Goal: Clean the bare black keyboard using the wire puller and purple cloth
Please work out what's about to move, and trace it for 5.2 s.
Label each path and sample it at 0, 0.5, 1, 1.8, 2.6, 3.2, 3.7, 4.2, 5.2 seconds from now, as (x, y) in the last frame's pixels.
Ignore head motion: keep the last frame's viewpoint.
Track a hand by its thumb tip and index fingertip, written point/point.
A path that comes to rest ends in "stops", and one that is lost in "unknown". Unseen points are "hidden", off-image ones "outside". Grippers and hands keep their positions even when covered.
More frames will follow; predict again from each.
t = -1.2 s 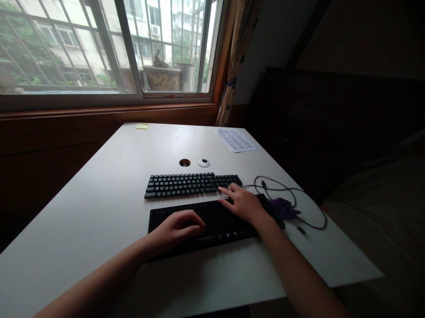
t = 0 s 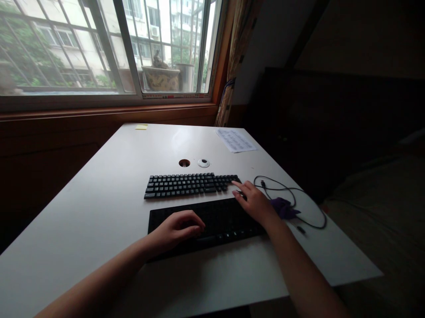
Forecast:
wire keycap puller: (242, 194) (284, 205) (284, 211) (279, 214) (280, 213) (225, 209) (213, 209) (211, 211) (217, 225)
black keycap: hidden hidden hidden (268, 220) (268, 218) (209, 213) (196, 213) (192, 213) (196, 220)
left hand: (201, 229)/(204, 230) (205, 253)/(215, 238) (201, 250)/(214, 237) (200, 251)/(213, 237) (200, 249)/(213, 237) (199, 228)/(204, 217) (194, 220)/(192, 217) (193, 217)/(190, 216) (193, 224)/(193, 220)
right hand: (236, 192)/(232, 183) (284, 202)/(277, 204) (279, 206)/(276, 210) (283, 199)/(280, 207) (286, 198)/(282, 206) (237, 197)/(230, 202) (224, 197)/(218, 202) (225, 201)/(217, 205) (200, 227)/(197, 217)

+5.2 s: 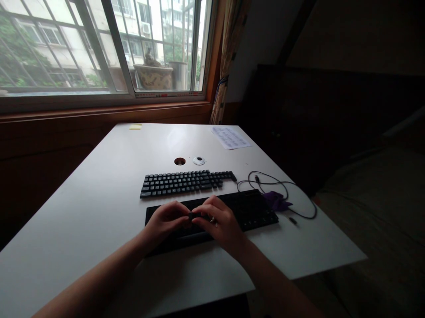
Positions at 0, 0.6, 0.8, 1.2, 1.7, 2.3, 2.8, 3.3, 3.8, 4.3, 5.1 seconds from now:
wire keycap puller: (212, 219) (234, 191) (235, 189) (233, 188) (237, 194) (236, 192) (236, 192) (236, 192) (233, 192) (233, 193) (238, 190)
black keycap: (191, 216) (223, 189) (226, 187) (225, 186) (224, 185) (223, 184) stops
left hand: (189, 219)/(188, 216) (195, 221)/(199, 215) (195, 222)/(199, 217) stops
right hand: (195, 222)/(192, 212) (225, 192)/(222, 189) (231, 188)/(228, 187) (231, 188)/(225, 184) (231, 191)/(226, 187) (230, 188)/(225, 185) (230, 188)/(224, 185) (230, 188)/(224, 184) (226, 189)/(220, 184) (227, 189)/(221, 183) (232, 186)/(227, 180)

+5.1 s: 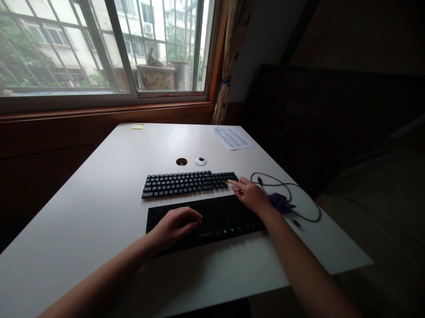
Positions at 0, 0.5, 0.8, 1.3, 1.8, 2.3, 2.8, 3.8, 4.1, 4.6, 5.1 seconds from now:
wire keycap puller: (240, 192) (280, 197) (282, 207) (279, 209) (279, 208) (282, 209) (281, 210) (214, 209) (214, 209) (214, 210) (222, 207)
black keycap: hidden hidden hidden (268, 215) (268, 215) (268, 215) (269, 215) (199, 214) (197, 215) (195, 217) (193, 217)
left hand: (197, 224)/(203, 221) (202, 243)/(210, 234) (200, 245)/(213, 237) (200, 245)/(212, 237) (201, 245)/(213, 237) (202, 245)/(213, 237) (201, 245)/(212, 237) (195, 223)/(196, 218) (195, 222)/(195, 219) (193, 221)/(192, 222) (192, 222)/(190, 223)
right hand: (235, 187)/(229, 181) (286, 190)/(276, 194) (286, 200)/(282, 203) (282, 198)/(281, 204) (282, 196)/(280, 202) (277, 204)/(277, 209) (285, 197)/(283, 203) (222, 195)/(217, 202) stops

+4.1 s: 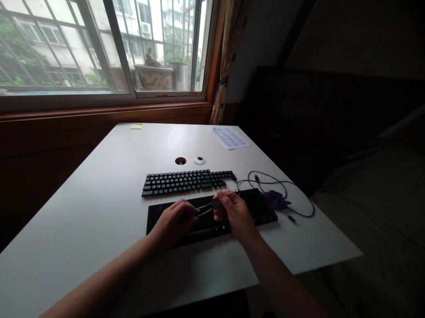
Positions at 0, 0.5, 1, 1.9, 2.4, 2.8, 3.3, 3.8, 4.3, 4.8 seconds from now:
wire keycap puller: (213, 205) (213, 207) (221, 203) (233, 198) hidden hidden hidden hidden hidden (241, 184)
black keycap: (197, 212) (195, 214) (193, 213) (219, 195) (231, 185) stops
left hand: (195, 218)/(195, 215) (193, 217)/(192, 218) (192, 218)/(190, 219) (197, 217)/(200, 211) (199, 224)/(203, 223) stops

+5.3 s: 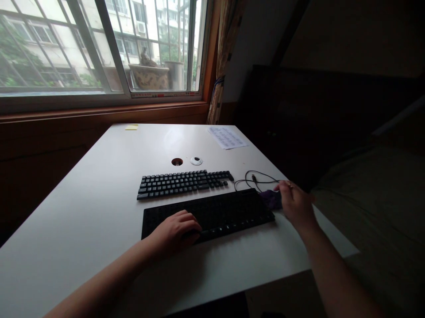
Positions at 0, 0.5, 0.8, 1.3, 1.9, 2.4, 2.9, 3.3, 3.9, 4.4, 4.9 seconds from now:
wire keycap puller: (278, 193) (283, 205) (285, 212) (276, 205) (281, 209) (280, 208) (276, 202) (279, 205) (278, 202) (276, 199) (288, 218)
left hand: (198, 235)/(202, 233) (198, 242)/(208, 234) (199, 243)/(211, 235) stops

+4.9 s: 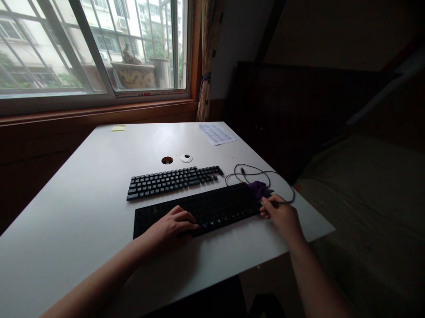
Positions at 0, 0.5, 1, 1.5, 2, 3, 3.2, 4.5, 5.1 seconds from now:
wire keycap puller: (272, 205) (274, 207) (262, 192) (274, 199) (212, 211) (190, 216) (189, 216) (185, 212) (192, 219)
black keycap: hidden hidden hidden (254, 198) (188, 211) (183, 212) (184, 213) (172, 204) (182, 217)
left hand: (191, 236)/(200, 229) (191, 237)/(201, 230) (190, 238)/(201, 231) (191, 237)/(201, 230) (186, 224)/(189, 216) (181, 219)/(180, 218) (182, 220)/(180, 218) (174, 210)/(174, 205) (180, 221)/(184, 217)
right hand: (261, 197)/(265, 205) (264, 199)/(266, 208) (256, 194)/(259, 200) (258, 193)/(261, 203) (198, 210)/(199, 215) (189, 218)/(184, 218) (189, 218)/(186, 222) (189, 216)/(193, 222) (186, 228)/(181, 210)

